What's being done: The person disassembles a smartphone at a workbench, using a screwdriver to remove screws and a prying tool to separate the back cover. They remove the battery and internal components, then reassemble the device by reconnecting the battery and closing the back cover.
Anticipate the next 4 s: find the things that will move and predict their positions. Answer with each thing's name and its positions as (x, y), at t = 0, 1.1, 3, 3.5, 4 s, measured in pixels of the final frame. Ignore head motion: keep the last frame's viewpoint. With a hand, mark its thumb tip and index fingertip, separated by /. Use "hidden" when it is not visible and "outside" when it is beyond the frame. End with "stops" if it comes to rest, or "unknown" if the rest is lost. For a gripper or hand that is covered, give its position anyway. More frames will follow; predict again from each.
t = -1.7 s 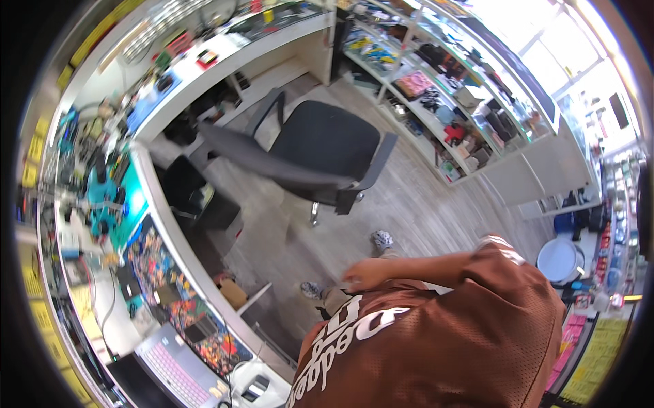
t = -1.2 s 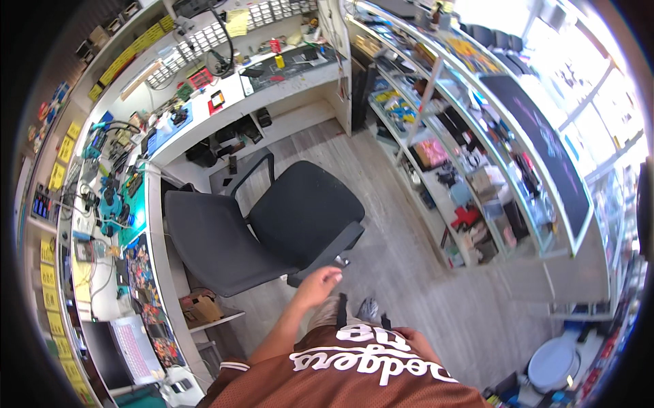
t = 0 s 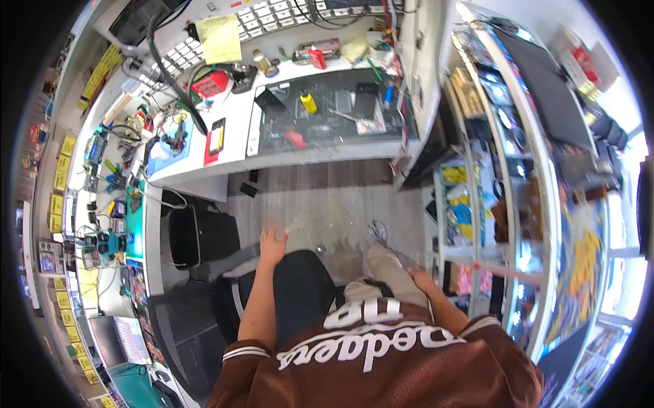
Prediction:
black office chair: (250, 306) hidden (235, 202) stops
left hand: (288, 236)/(275, 225) (230, 259)/(218, 256) unknown
right hand: (408, 274)/(406, 271) (350, 311)/(353, 313) (264, 156)/(262, 132) (282, 152)/(280, 133) (267, 133)/(266, 120)

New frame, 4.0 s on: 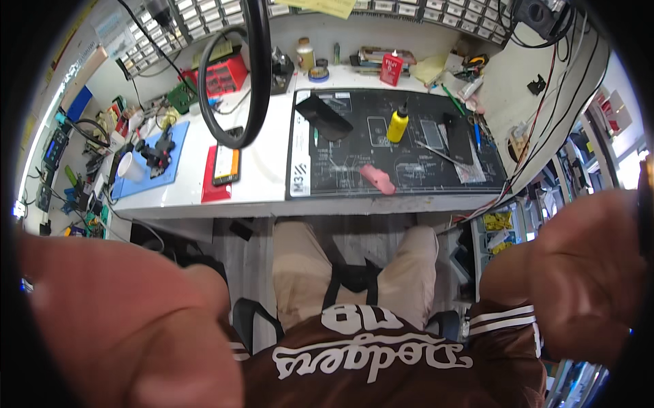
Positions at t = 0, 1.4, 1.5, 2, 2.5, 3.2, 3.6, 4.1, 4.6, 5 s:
opened smartphone with orange battery: (227, 161) (272, 140) (305, 135) (328, 146) (296, 158) (271, 164) (266, 163) (267, 165) (270, 165) (263, 169)
yellow squeeze bottle: (398, 124) (398, 124) (398, 124) (398, 124) (401, 118) (422, 102) stops
small pink plastic film: (377, 180) (377, 180) (377, 180) (377, 180) (377, 180) (377, 180) (376, 180) (380, 183) (403, 148) (405, 129)
right hand: (567, 215)/(561, 184) (329, 167)/(330, 161) (327, 151)/(321, 153) (349, 142)/(337, 147) (397, 120)/(410, 116) (423, 117)/(432, 111) (385, 193)/(387, 178) (388, 194)/(390, 183) (402, 152)/(408, 148) (346, 214)/(328, 182)

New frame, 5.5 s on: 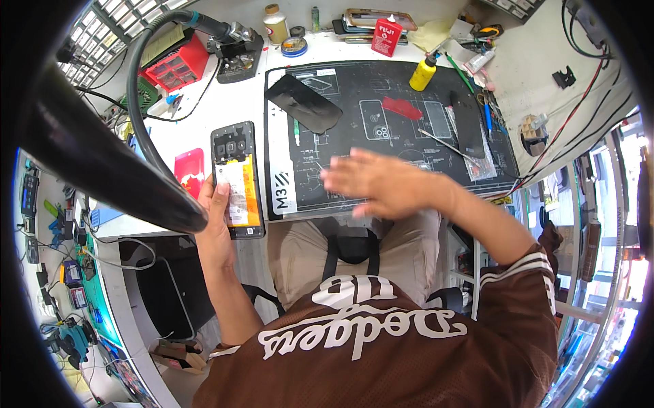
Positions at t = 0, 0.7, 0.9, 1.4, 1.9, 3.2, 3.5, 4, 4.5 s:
opened smartphone with orange battery: (237, 181) (266, 151) (257, 147) (240, 147) (306, 171) (347, 160) stops
glossy black sheet: (304, 103) (304, 103) (304, 103) (295, 82) (302, 74) stops
left hand: (220, 183)/(226, 168) (253, 149)/(250, 138) (246, 140)/(252, 133) (234, 137)/(238, 127) (296, 164)/(297, 149) unknown
right hand: (352, 207)/(330, 174) (323, 160)/(327, 150) (294, 183)/(291, 159) (285, 163)/(279, 133) (350, 84)/(356, 78) unknown

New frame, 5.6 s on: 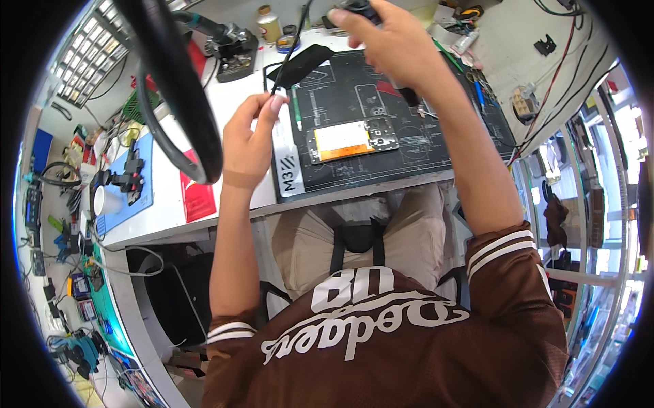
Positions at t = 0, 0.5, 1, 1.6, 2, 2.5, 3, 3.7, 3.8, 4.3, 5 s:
corded electric screwdriver: (383, 51) (417, 50) (402, 27) (419, 43) (416, 48) (426, 50) (415, 50) (384, 70) (382, 73) (376, 75) (372, 66)
left hand: (275, 100)/(278, 101) (366, 91)/(354, 67) (426, 26)/(406, 18) (422, 13)/(424, 15) (372, 43)/(366, 40) (395, 110)/(389, 112) (338, 174)/(335, 185) (366, 166)/(344, 122) stops
right hand: (336, 13)/(351, 23) (436, 8)/(404, 13) (393, 52)/(411, 6) (446, 21)/(398, 24) (447, 11)/outside (474, 8)/outside (457, 2)/outside (401, 25)/(369, 11) (395, 23)/(365, 17) (378, 28)/(358, 26) (368, 42)/(354, 39)

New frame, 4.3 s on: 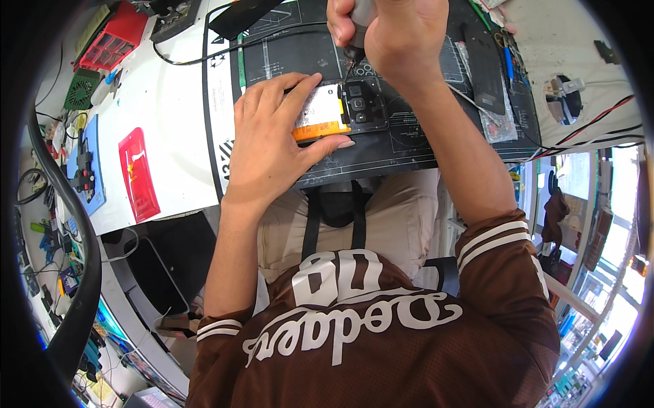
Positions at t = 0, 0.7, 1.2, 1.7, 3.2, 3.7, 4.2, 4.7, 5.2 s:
corded electric screwdriver: (363, 18) (358, 1) outside outside outside outside outside outside outside
round metal magnet: outside outside outside outside outside outside outside outside (290, 55)
left hand: (345, 144)/(317, 81) (342, 141)/(318, 79) (339, 83)/(337, 75) (333, 83)/(331, 76) (315, 69)/(310, 67) (317, 98)/(306, 70) outside outside (287, 76)/(294, 42)

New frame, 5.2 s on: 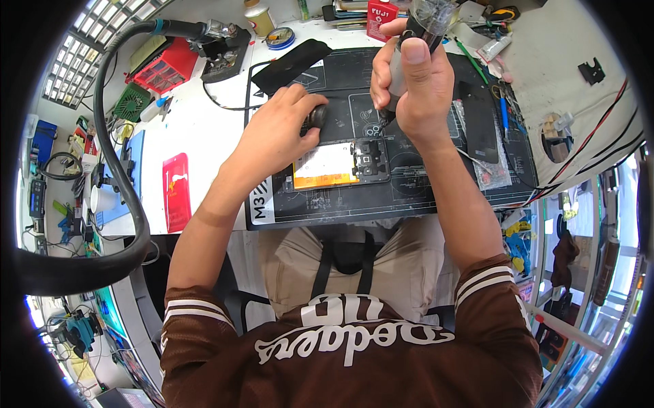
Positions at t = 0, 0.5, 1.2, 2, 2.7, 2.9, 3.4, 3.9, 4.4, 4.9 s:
corded electric screwdriver: (407, 59) (407, 61) (401, 70) (399, 82) (393, 82) (401, 80) (372, 98) (366, 101) (388, 93) (376, 115)
round metal magnet: (316, 115) (339, 96) (323, 119) stops
left hand: (313, 132)/(320, 104) (336, 108)/(343, 82) (323, 133)/(313, 103) (340, 191)/(326, 152) stops
right hand: (422, 42)/(382, 29) (416, 35)/(388, 27) (418, 37)/(387, 28) (411, 33)/(387, 26) (399, 39)/(382, 35) (418, 36)/(390, 33) (375, 47)/(352, 43) (364, 62)/(344, 52) (419, 53)/(362, 40) (401, 75)/(352, 59)

